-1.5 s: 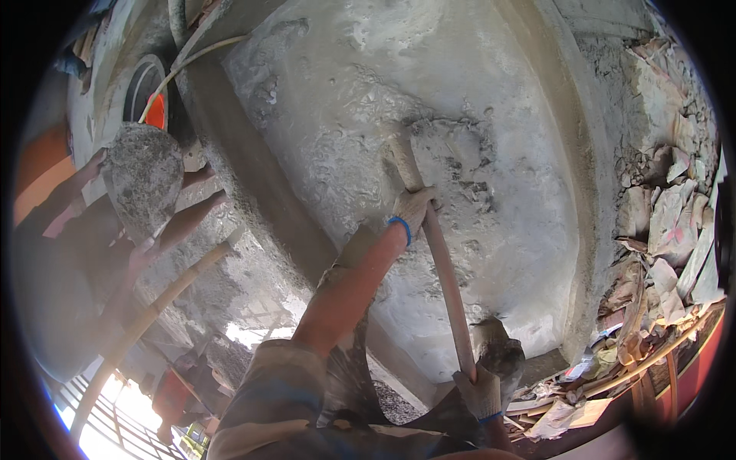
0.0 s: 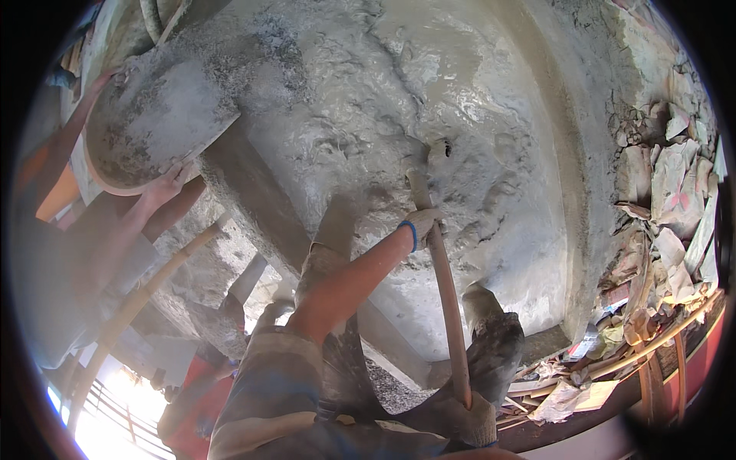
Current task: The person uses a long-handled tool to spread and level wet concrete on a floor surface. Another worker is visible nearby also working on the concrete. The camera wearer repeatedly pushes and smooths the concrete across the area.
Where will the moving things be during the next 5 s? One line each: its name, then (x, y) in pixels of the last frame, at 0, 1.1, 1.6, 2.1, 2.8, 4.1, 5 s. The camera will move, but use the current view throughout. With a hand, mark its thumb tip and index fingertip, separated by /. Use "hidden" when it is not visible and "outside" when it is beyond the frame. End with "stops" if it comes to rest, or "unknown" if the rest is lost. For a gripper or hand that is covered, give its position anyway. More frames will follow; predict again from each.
long wooden-handled hoe: (445, 276) (282, 65) (406, 233) (429, 217) (304, 40) (428, 207) (283, 79)
left hand: (444, 209)/(441, 215) (312, 103)/(308, 112) (401, 170)/(400, 176) (434, 168)/(426, 169) (323, 78)/(317, 83) (434, 153)/(434, 157) (315, 107)/(313, 116)
right hand: (449, 399)/(456, 403) (302, 158)/(311, 167) (428, 350)/(437, 350) (428, 360)/(436, 365) (309, 131)/(316, 138) (439, 344)/(449, 349) (303, 164)/(317, 174)

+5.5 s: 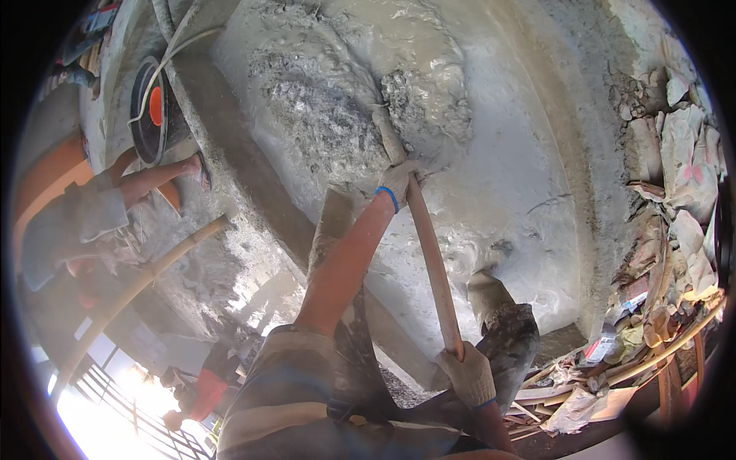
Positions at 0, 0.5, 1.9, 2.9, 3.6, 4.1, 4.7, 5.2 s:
long wooden-handled hoe: (421, 219) (423, 213) (414, 197) (329, 131) (292, 105) (454, 265) (366, 168) (251, 96)
left hand: (417, 161)/(416, 163) (418, 157)/(418, 161) (409, 141)/(407, 145) (328, 101)/(328, 105) (320, 117)/(317, 125) (439, 193)/(437, 195) (347, 126)/(350, 131) (254, 82)/(256, 90)
right hand: (440, 356)/(453, 356) (448, 354)/(462, 353) (436, 306)/(447, 307) (374, 241)/(397, 245) (310, 190)/(326, 198) (482, 388)/(495, 387) (453, 294)/(467, 291) (297, 170)/(314, 167)

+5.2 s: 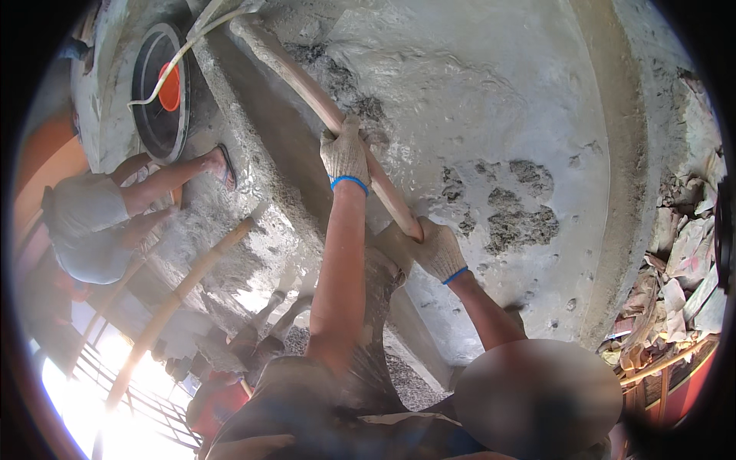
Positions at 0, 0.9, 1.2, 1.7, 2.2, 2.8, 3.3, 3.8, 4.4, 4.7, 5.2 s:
long wooden-handled hoe: (340, 127) (497, 293) (523, 337) (470, 247) (418, 60) (454, 216) (514, 330) (492, 271) (409, 103) (387, 96) (494, 284)
left hand: (352, 113)/(347, 118) (487, 235)/(483, 234) (526, 292)/(522, 291) (477, 210)/(466, 207) (450, 122)/(436, 122) (463, 217)/(450, 213) (514, 291)/(511, 293) (501, 243)/(494, 240) (452, 158)/(441, 155) (418, 165)/(390, 154) (496, 233)/(491, 232)
right hand: (400, 236)/(414, 231) (512, 372)/(518, 369) (523, 406)/(529, 407) (483, 348)/(492, 349) (415, 174)/(424, 169) (463, 320)/(465, 316) (518, 410)/(523, 408) (497, 371)/(504, 368) (434, 228)/(444, 224) (396, 185)/(402, 180) (496, 375)/(502, 369)

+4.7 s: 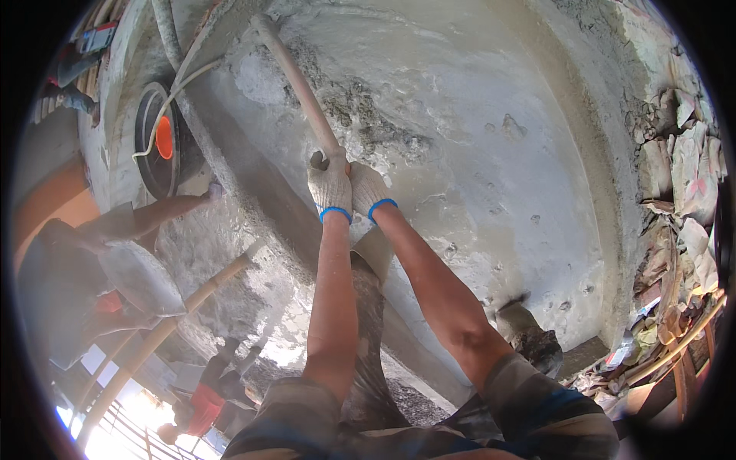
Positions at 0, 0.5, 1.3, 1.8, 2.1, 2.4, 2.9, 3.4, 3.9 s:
long wooden-handled hoe: (308, 103) (463, 261) (403, 178) (289, 106) (313, 141) (431, 263) (491, 293) (381, 155) (327, 98)
left hand: (340, 150)/(323, 152) (455, 210)/(451, 213) (385, 130)/(383, 134) (328, 137)/(321, 140) (358, 182)/(355, 186) (411, 205)/(409, 209) (459, 212)/(458, 217) (385, 125)/(385, 133) (351, 133)/(363, 133)
right hand: (338, 181)/(346, 177) (494, 370)/(503, 364) (456, 297)/(470, 299) (335, 180)/(340, 173) (347, 219)/(358, 224) (473, 358)/(482, 352) (533, 394)/(541, 380) (427, 254)/(440, 242) (348, 152)/(361, 152)

